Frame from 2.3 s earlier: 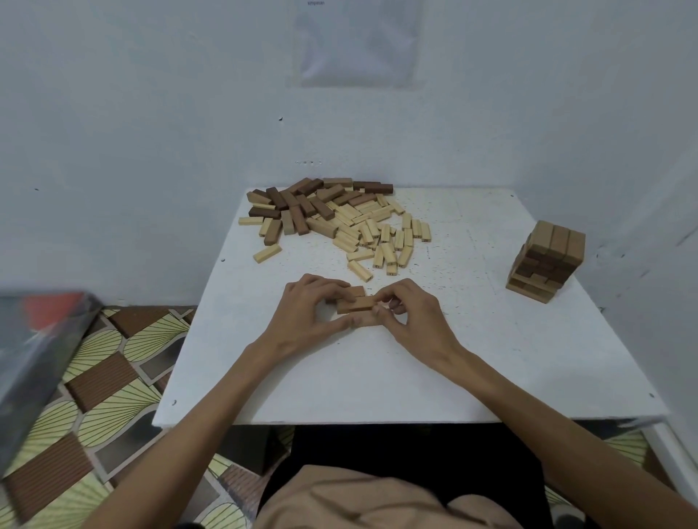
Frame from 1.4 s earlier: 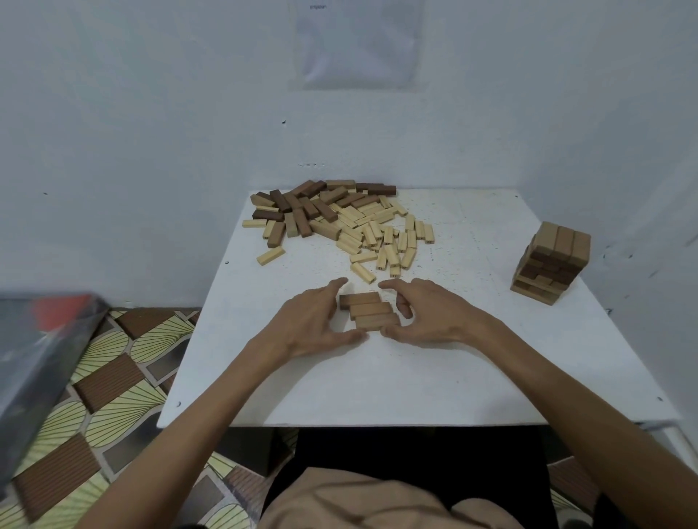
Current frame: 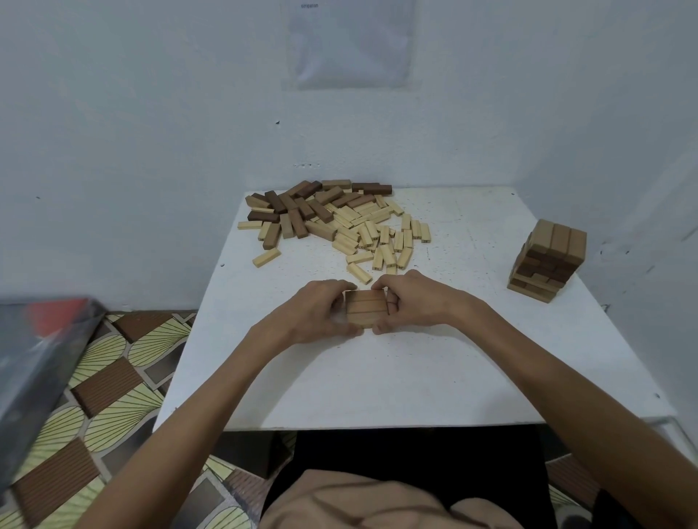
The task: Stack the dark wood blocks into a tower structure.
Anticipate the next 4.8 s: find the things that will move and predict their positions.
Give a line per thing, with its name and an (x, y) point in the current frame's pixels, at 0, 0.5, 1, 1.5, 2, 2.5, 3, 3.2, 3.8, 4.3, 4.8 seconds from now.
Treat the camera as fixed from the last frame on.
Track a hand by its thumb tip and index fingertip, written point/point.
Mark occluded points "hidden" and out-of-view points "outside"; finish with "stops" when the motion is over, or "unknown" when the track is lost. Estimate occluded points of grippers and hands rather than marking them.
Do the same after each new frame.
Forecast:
set of three brown wooden blocks: (365, 308) (368, 308) (373, 302) (438, 235) (543, 214) (569, 232) stops
left hand: (362, 329)/(356, 285) (356, 330)/(354, 308) (362, 324)/(358, 300) (423, 250)/(423, 230) (519, 227)/(529, 205) (541, 242)/(557, 222) (538, 242)/(551, 222) (539, 243)/(552, 221) (541, 245)/(548, 222) (530, 215)/(532, 196) (435, 223)/(436, 203)
right hand: (372, 327)/(372, 289) (373, 328)/(374, 281) (393, 322)/(385, 296) (456, 255)/(451, 230) (564, 235)/(559, 209) (590, 254)/(588, 227) (582, 255)/(581, 228) (581, 255)/(580, 229) (581, 256)/(584, 222) (569, 224)/(569, 194) (481, 218)/(481, 185)

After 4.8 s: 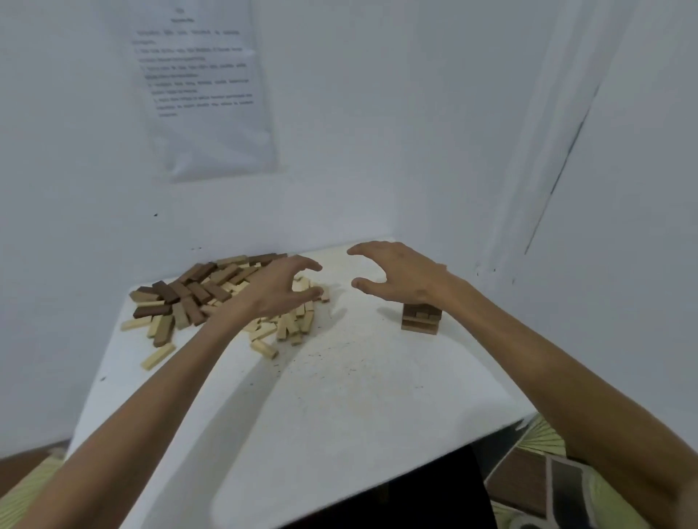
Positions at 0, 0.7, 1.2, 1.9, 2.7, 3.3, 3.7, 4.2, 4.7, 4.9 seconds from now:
set of three tan and brown wooden blocks: hidden hidden hidden hidden hidden (213, 371) (235, 401) (229, 401) (236, 405) (235, 405)
left hand: (322, 288)/(320, 268) (195, 348)/(193, 328) (166, 346)/(159, 345) (168, 318)/(161, 321) (183, 325)/(172, 316) (202, 391)/(197, 376) (221, 414)/(220, 399) (206, 407)/(213, 397) (220, 439)/(213, 384) (228, 435)/(214, 379)
right hand: (356, 278)/(352, 248) (245, 331)/(238, 311) (223, 323)/(220, 309) (230, 311)/(226, 297) (232, 304)/(232, 301) (252, 376)/(248, 369) (267, 413)/(252, 410) (251, 411)/(242, 402) (268, 404)/(251, 372) (250, 425)/(239, 371)

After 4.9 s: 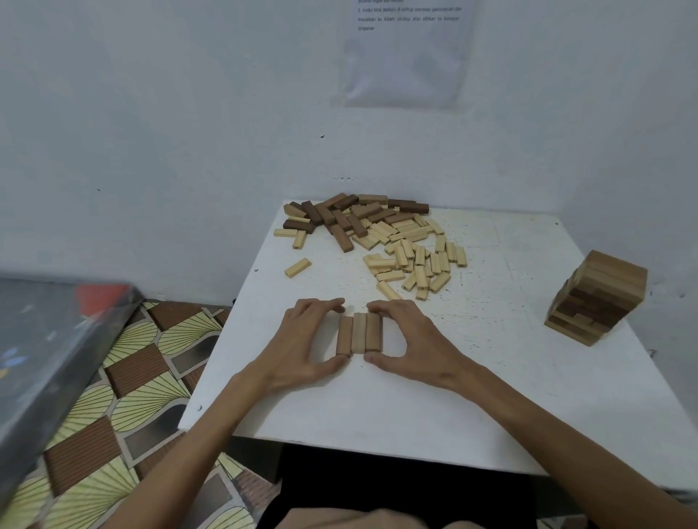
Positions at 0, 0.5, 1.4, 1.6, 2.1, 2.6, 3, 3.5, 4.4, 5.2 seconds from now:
set of three tan and brown wooden blocks: (359, 333) (359, 333) (440, 267) (478, 247) (577, 242) (626, 258) (631, 265) stops
left hand: (347, 356)/(346, 303) (356, 354)/(352, 311) (431, 283)/(429, 260) (465, 265)/(469, 234) (555, 260)/(568, 224) (605, 275)/(619, 238) (609, 282)/(623, 242) (617, 280)/(624, 240) (590, 299)/(607, 242) (572, 309)/(595, 252)
right hand: (368, 356)/(369, 305) (364, 355)/(363, 315) (442, 284)/(443, 255) (476, 265)/(480, 232) (570, 263)/(585, 219) (616, 279)/(634, 238) (618, 287)/(636, 248) (619, 286)/(637, 248) (617, 304)/(642, 252) (606, 322)/(630, 265)

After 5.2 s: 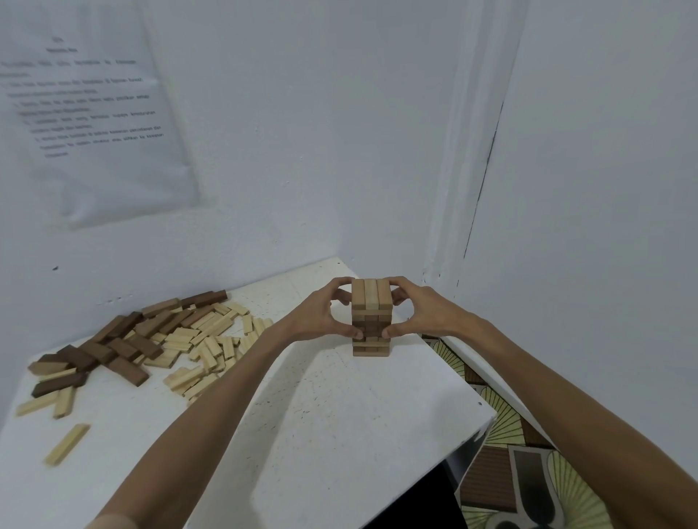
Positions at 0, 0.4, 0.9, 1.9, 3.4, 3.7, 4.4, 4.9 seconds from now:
left hand: (361, 336)/(357, 284) (361, 334)/(357, 284) (361, 334)/(357, 286) (360, 340)/(355, 287) (314, 299)/(310, 270) (251, 322)/(246, 294) (118, 387)/(116, 371) (134, 375)/(125, 358)
right hand: (383, 335)/(381, 284) (381, 333)/(381, 285) (382, 332)/(382, 287) (383, 339)/(385, 287) (340, 293)/(343, 255) (272, 313)/(270, 279) (172, 360)/(167, 338) (145, 358)/(139, 343)

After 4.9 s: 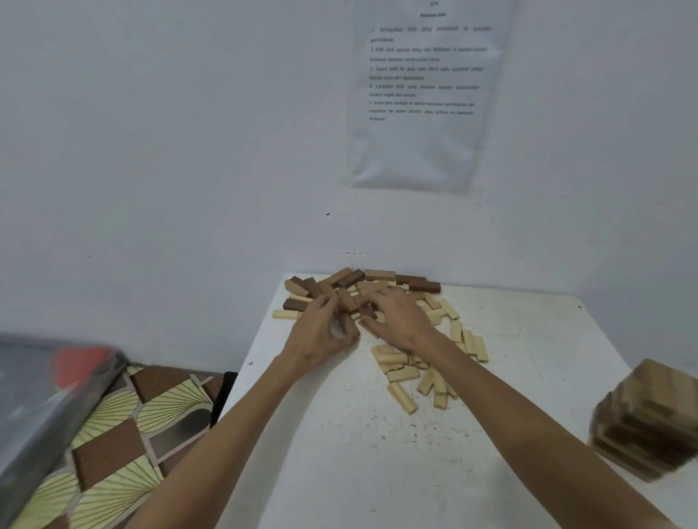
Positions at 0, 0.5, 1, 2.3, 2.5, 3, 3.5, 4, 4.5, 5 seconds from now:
left hand: (354, 332)/(351, 312) (323, 302)/(316, 287) (320, 308)/(317, 285) (382, 487)/(368, 432) (378, 478)/(374, 430) (368, 470)/(372, 410) (372, 482)/(378, 404) (376, 477)/(378, 421) (378, 480)/(375, 421) (380, 495)/(374, 403)
right hand: (363, 320)/(361, 303) (370, 315)/(363, 301) (378, 317)/(375, 310) (419, 464)/(412, 447) (406, 474)/(405, 450) (384, 493)/(401, 450) (397, 491)/(406, 426) (399, 486)/(394, 423) (402, 485)/(395, 417) (400, 494)/(400, 401)

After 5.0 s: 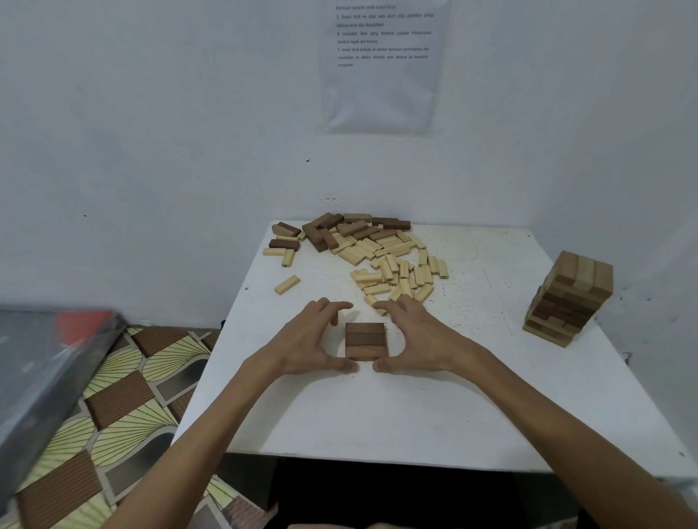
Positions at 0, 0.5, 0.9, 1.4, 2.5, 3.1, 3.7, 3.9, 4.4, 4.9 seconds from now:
set of three dark brown wooden blocks: (366, 340) (366, 342) (390, 299) (491, 240) (595, 264) (597, 264) (592, 261) stops
left hand: (358, 365)/(352, 304) (353, 364)/(353, 334) (375, 318)/(377, 292) (470, 254)/(476, 230) (566, 272)/(576, 253) (572, 273)/(575, 255) (554, 258)/(553, 234) (512, 249)/(509, 230) (394, 250)/(393, 233) (329, 248)/(331, 244)
right hand: (374, 364)/(374, 301) (379, 361)/(373, 332) (405, 318)/(400, 293) (505, 259)/(502, 233) (605, 286)/(605, 260) (604, 286)/(606, 261) (588, 268)/(592, 238) (545, 251)/(547, 224) (421, 251)/(419, 231) (373, 248)/(371, 235)

